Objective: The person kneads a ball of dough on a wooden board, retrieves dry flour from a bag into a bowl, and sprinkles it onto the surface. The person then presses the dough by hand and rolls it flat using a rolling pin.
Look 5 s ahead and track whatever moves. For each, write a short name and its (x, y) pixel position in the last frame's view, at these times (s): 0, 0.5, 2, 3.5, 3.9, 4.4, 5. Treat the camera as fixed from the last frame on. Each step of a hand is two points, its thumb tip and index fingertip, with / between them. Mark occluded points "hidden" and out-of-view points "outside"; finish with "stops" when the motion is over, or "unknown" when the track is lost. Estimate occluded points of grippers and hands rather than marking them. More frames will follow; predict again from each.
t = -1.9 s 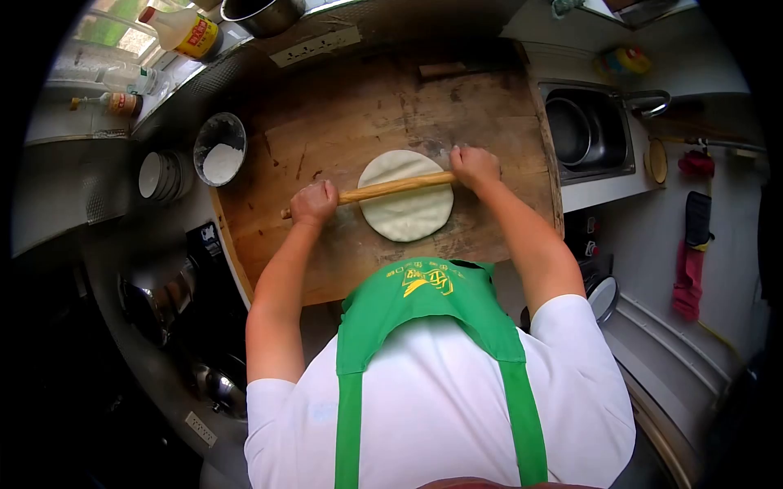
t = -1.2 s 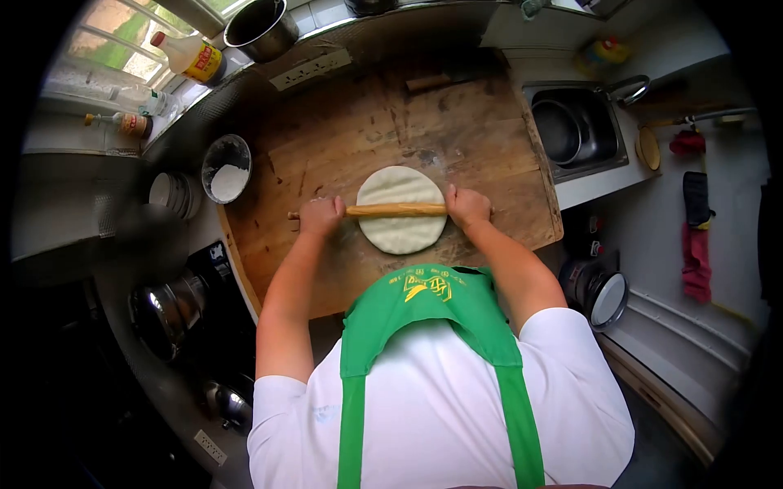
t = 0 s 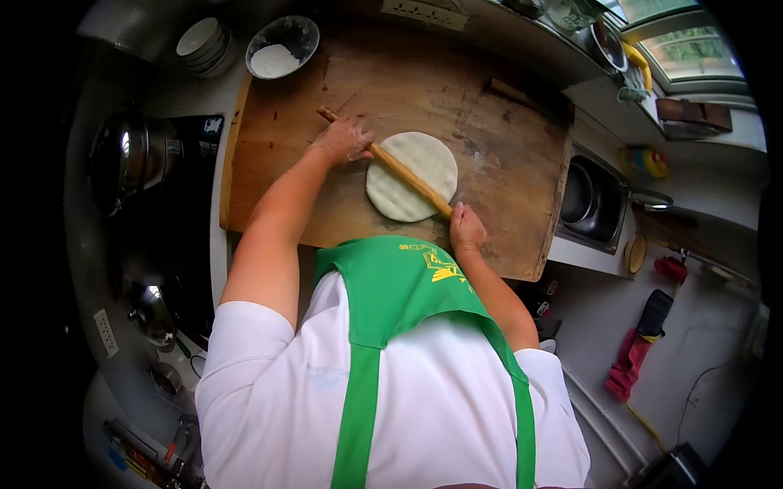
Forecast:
wooden rolling pin: (401, 171) (404, 201) (397, 185) (394, 171) (392, 162) (387, 151) (375, 152)
round flat white dough: (411, 177) (406, 166) (409, 167) (404, 167) (404, 172) (401, 162) (400, 164)
left hand: (370, 151)/(362, 133) (367, 218)/(351, 206) (350, 174)/(339, 180) (346, 166)/(342, 170) (340, 155)/(335, 167) (340, 151)/(337, 155) (330, 165)/(329, 171)
right hand: (461, 200)/(459, 213) (467, 181)/(470, 182) (462, 168)/(466, 180) (452, 156)/(460, 160) (459, 133)/(465, 141) (448, 131)/(455, 134) (427, 107)/(434, 112)

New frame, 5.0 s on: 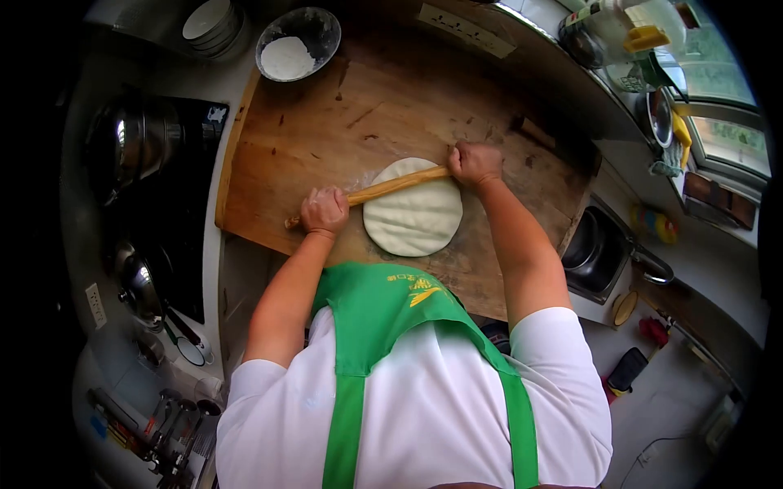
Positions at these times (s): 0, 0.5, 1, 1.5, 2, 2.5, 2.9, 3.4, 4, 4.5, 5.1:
wooden rolling pin: (389, 187) (400, 172) (377, 199) (380, 189) (371, 188) (389, 193) (376, 212) (380, 208) (366, 204) (374, 209) (376, 205)
round flat white dough: (412, 207) (393, 208) (385, 209) (386, 207) (385, 203) (376, 213) (380, 214) (382, 215) (380, 209) (378, 221) (380, 218)
left hand: (339, 191)/(336, 196) (371, 122)/(363, 121) (330, 188)/(323, 188) (330, 172)/(322, 175) (325, 179)/(319, 184) (382, 146)/(374, 144) (336, 190)/(330, 190) (329, 178)/(321, 183) (316, 199)/(310, 201) (339, 168)/(330, 167) (327, 187)/(321, 184)
right hand: (456, 150)/(463, 156) (460, 207)/(456, 216) (452, 188)/(456, 192) (454, 175)/(458, 185) (444, 162)/(450, 170) (439, 249)/(433, 256) (449, 220)/(451, 224) (455, 208)/(453, 217) (437, 186)/(441, 193) (443, 232)/(439, 241) (447, 203)/(448, 211)

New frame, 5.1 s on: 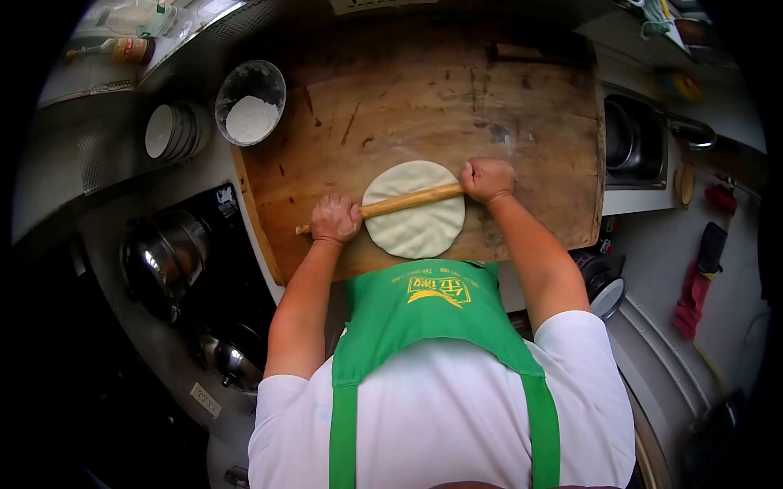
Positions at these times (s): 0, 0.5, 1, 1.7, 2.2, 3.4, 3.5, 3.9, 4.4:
wooden rolling pin: (404, 200) (395, 193) (392, 183) (378, 181) (393, 203) (391, 219) (389, 216) (388, 213) (372, 207)
round flat white dough: (414, 210) (414, 213) (411, 205) (406, 201) (408, 207) (404, 212) (404, 210) (403, 213) (397, 209)
left hand: (353, 207)/(347, 207) (339, 195)/(337, 201) (339, 187)/(334, 192) (325, 193)/(324, 200) (366, 240)/(350, 240) (364, 247)/(346, 243) (363, 244)/(345, 239) (356, 238)/(338, 230) (351, 236)/(330, 235)
right hand: (467, 165)/(472, 172) (455, 147)/(466, 158) (449, 136)/(459, 145) (428, 127)/(440, 134) (427, 132)/(439, 137) (441, 165)/(450, 168) (441, 162)/(449, 163) (447, 161)/(455, 165) (416, 144)/(424, 144)

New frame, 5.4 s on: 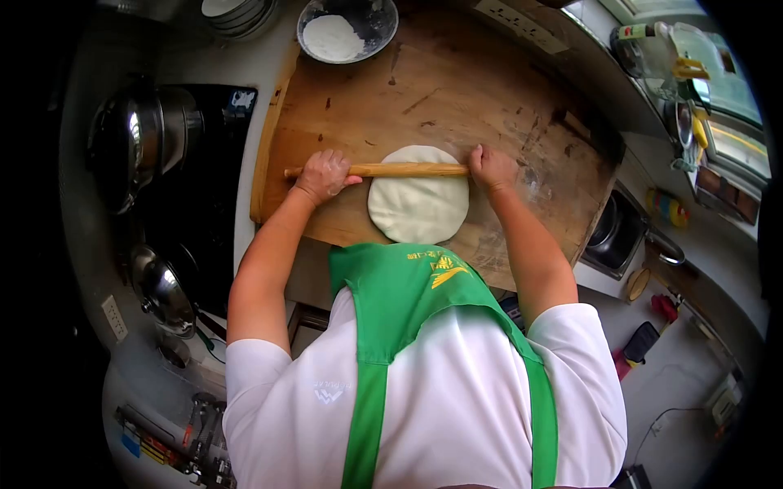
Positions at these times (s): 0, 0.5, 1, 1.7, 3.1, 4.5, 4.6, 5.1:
wooden rolling pin: (401, 170) (443, 196) (436, 196) (422, 184) (369, 153) (350, 174) (355, 171) (429, 187)
round flat white dough: (418, 196) (448, 209) (444, 207) (440, 200) (435, 204) (458, 152) (455, 153) (529, 199)
left hand: (360, 179)/(342, 167) (403, 193)/(389, 175) (395, 200)/(378, 184) (385, 205)/(364, 195) (343, 212)/(325, 215) (343, 257)/(332, 264) (349, 254)/(338, 263) (397, 264)/(374, 271)
right hand: (475, 148)/(477, 156) (519, 201)/(514, 210) (504, 187)/(502, 194) (486, 147)/(488, 154) (462, 192)/(479, 182) (482, 175)/(493, 181) (476, 172)/(487, 179) (564, 213)/(572, 214)

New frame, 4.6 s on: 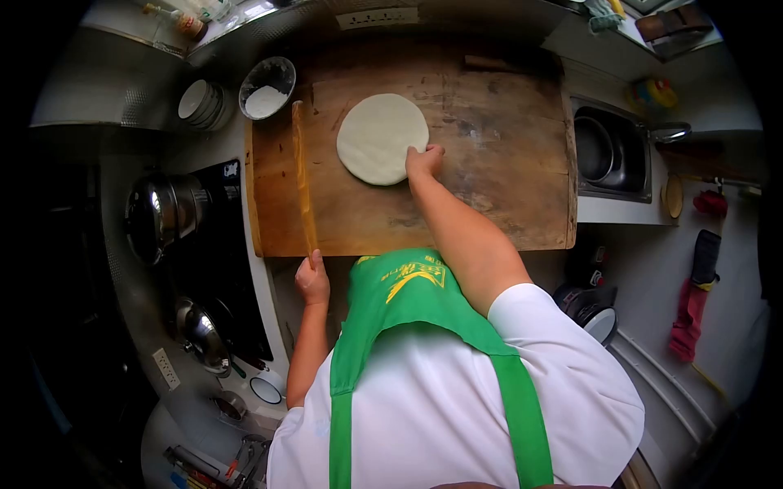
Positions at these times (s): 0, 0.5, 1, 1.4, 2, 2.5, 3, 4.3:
wooden rolling pin: (302, 183) (360, 171) (350, 170) (338, 186) (395, 211) (401, 192) (384, 162) (392, 150)
round flat white dough: (382, 139) (480, 150) (438, 152) (392, 171) (399, 184) (402, 178) (398, 171) (398, 156)
left hand: (317, 250)/(318, 265) (355, 245)/(345, 261) (333, 238)/(320, 251) (320, 244)/(306, 254) (372, 224)/(352, 218) (364, 209)/(351, 191) (337, 145)/(333, 134) (343, 134)/(340, 120)
right hand: (407, 146)/(424, 149) (523, 145)/(535, 143) (457, 171)/(481, 159) (421, 190)/(425, 189) (453, 182)/(467, 159) (448, 166)/(460, 143) (434, 113)/(439, 93) (444, 116)/(448, 110)

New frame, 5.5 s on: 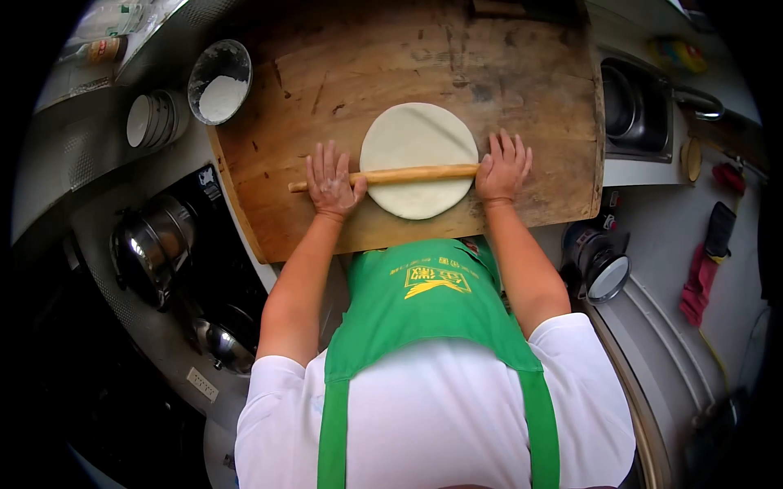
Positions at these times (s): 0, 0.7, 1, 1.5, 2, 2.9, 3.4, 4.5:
wooden rolling pin: (407, 175) (408, 183) (417, 135) (411, 133) (418, 106) (416, 210) (407, 167) (401, 126)
round flat white dough: (418, 160) (416, 152) (420, 146) (415, 140) (420, 136) (419, 152) (415, 146) (411, 136)
left hand: (355, 158)/(344, 138) (351, 197)/(334, 174) (349, 112)/(347, 88) (353, 148)/(343, 126) (355, 74)/(344, 59) (370, 226)/(353, 210) (347, 167)/(342, 149) (326, 119)/(324, 100)
right hand: (486, 138)/(490, 118) (474, 192)/(487, 172) (482, 105)/(485, 92) (483, 138)/(490, 124) (483, 66)/(482, 71) (491, 185)/(499, 172) (484, 116)/(482, 112) (468, 59)/(474, 72)

